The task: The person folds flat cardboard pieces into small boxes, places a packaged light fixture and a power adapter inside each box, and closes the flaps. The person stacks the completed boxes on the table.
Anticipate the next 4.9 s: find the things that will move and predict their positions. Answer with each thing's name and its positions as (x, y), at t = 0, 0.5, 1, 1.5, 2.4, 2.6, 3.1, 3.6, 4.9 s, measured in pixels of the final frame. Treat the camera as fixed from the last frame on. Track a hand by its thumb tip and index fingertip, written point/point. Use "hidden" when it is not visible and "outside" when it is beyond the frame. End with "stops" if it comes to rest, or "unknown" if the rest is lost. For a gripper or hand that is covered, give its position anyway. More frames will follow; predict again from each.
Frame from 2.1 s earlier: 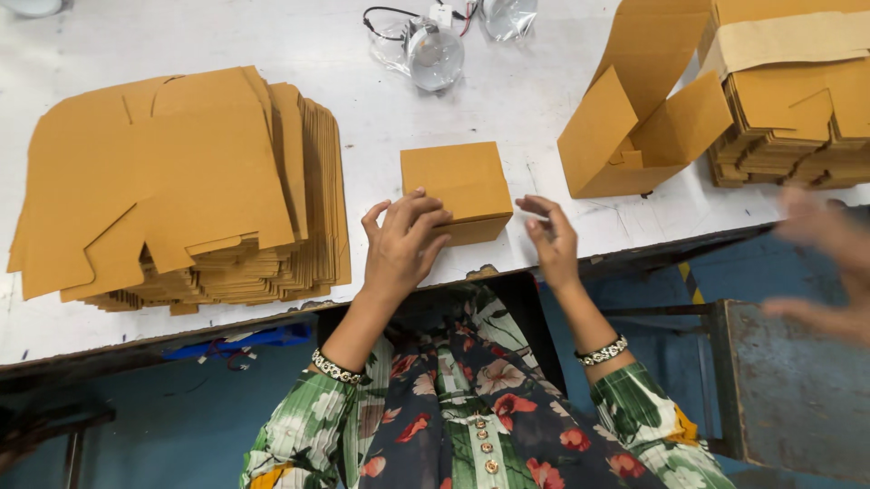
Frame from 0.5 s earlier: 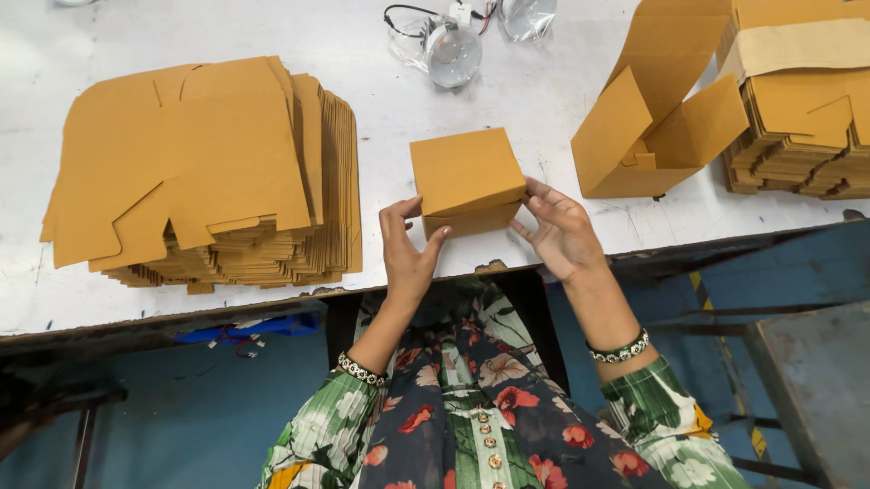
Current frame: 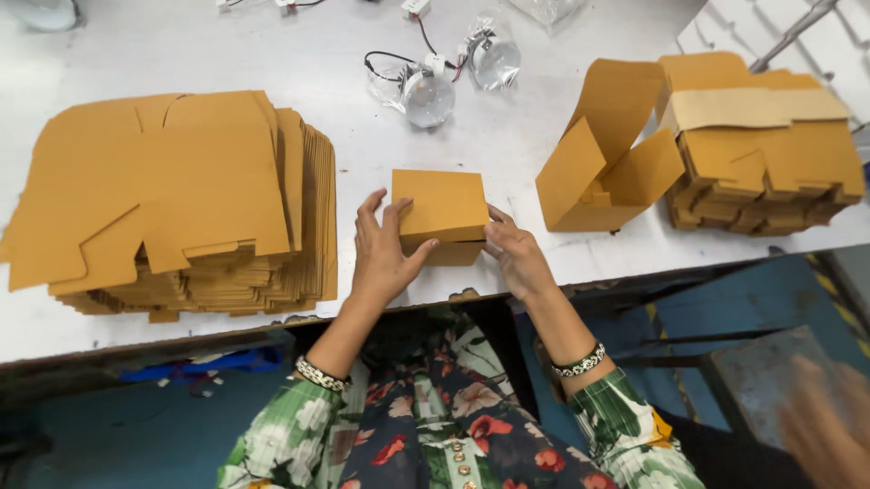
left hand: (432, 243)/(404, 200) (441, 240)/(412, 190) (386, 267)/(379, 249) stops
right hand: (490, 225)/(473, 220) (512, 222)/(502, 220) (462, 286)/(464, 273) stops

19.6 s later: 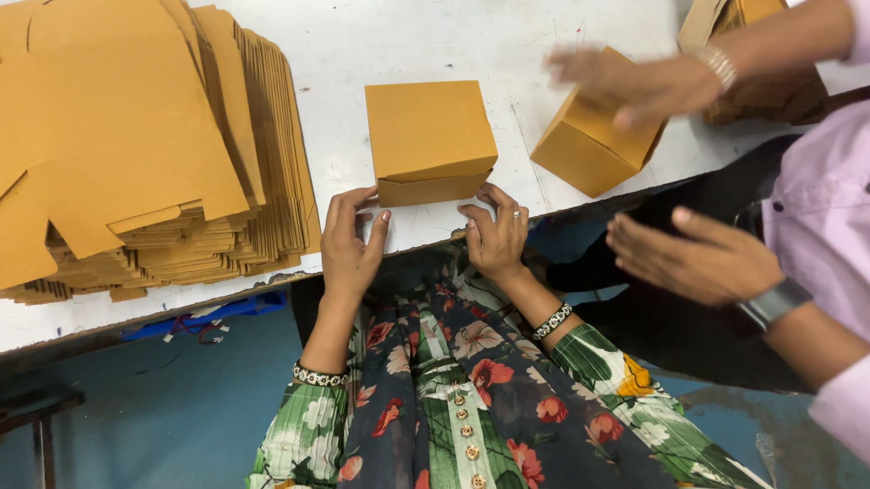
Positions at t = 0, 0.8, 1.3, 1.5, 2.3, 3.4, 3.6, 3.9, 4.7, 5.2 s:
small brown cardboard box: (431, 141) (428, 132) (430, 126) (432, 130) (426, 133) (429, 138) (421, 140) (421, 170) stops
small brown cardboard box: (598, 126) (598, 126) (598, 126) (598, 126) (598, 126) (553, 8) outside (421, 91) (420, 82) (431, 83)
left hand: (385, 212)/(374, 189) (443, 169)/(434, 140) (445, 179)/(440, 150) (445, 180)/(443, 158) (441, 185)/(435, 162) (426, 188)/(430, 165) (419, 185)/(401, 164) (409, 192)/(338, 145) (400, 192)/(359, 152) (339, 149)/(326, 104)
right hand: (474, 221)/(466, 209) (477, 153)/(477, 139) (468, 172)/(480, 149) (466, 163)/(477, 155) (406, 119)/(412, 40) (553, 66)/outside (520, 96)/outside (454, 160)/(411, 16) (423, 150)/(406, 60) (527, 85)/(480, 68)

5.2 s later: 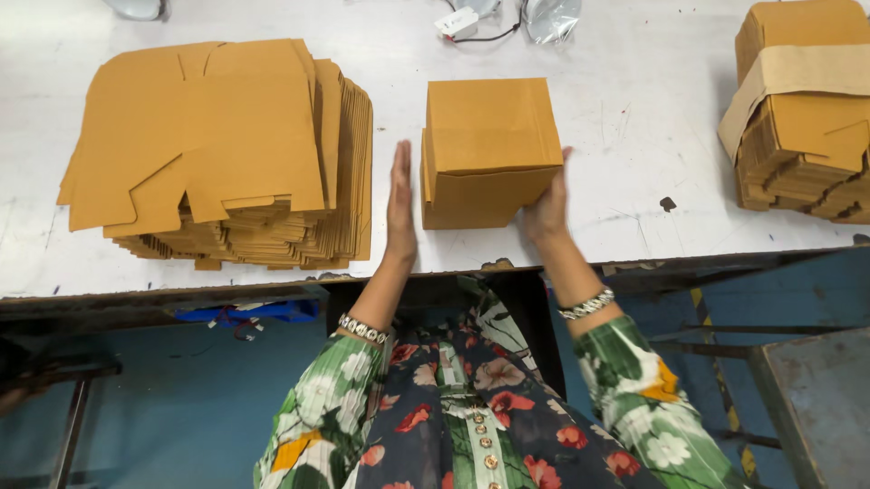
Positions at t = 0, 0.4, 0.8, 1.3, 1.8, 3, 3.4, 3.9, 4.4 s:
small brown cardboard box: (470, 208) (461, 209) (461, 207) (570, 139) (655, 65) (678, 74) stops
small brown cardboard box: (491, 140) (467, 137) (461, 138) (609, 78) (705, 8) (720, 23) stops
flat brown cardboard box blank: (818, 84) (818, 84) (818, 84) (818, 84) (818, 84) outside outside outside outside
left hand: (407, 180)/(402, 145) (385, 167)/(399, 147) (379, 209)/(381, 189) (445, 225)/(422, 193) (464, 243)/(444, 211) (449, 243)/(429, 210) (449, 242)/(428, 210) stops
right hand: (572, 154)/(534, 135) (515, 194)/(520, 128) (490, 217)/(517, 116) (582, 156)/(663, 99) (651, 78)/(749, 39) (809, 98)/(839, 71) (819, 104)/(845, 99) (793, 137)/(839, 86) (812, 131)/(850, 125)

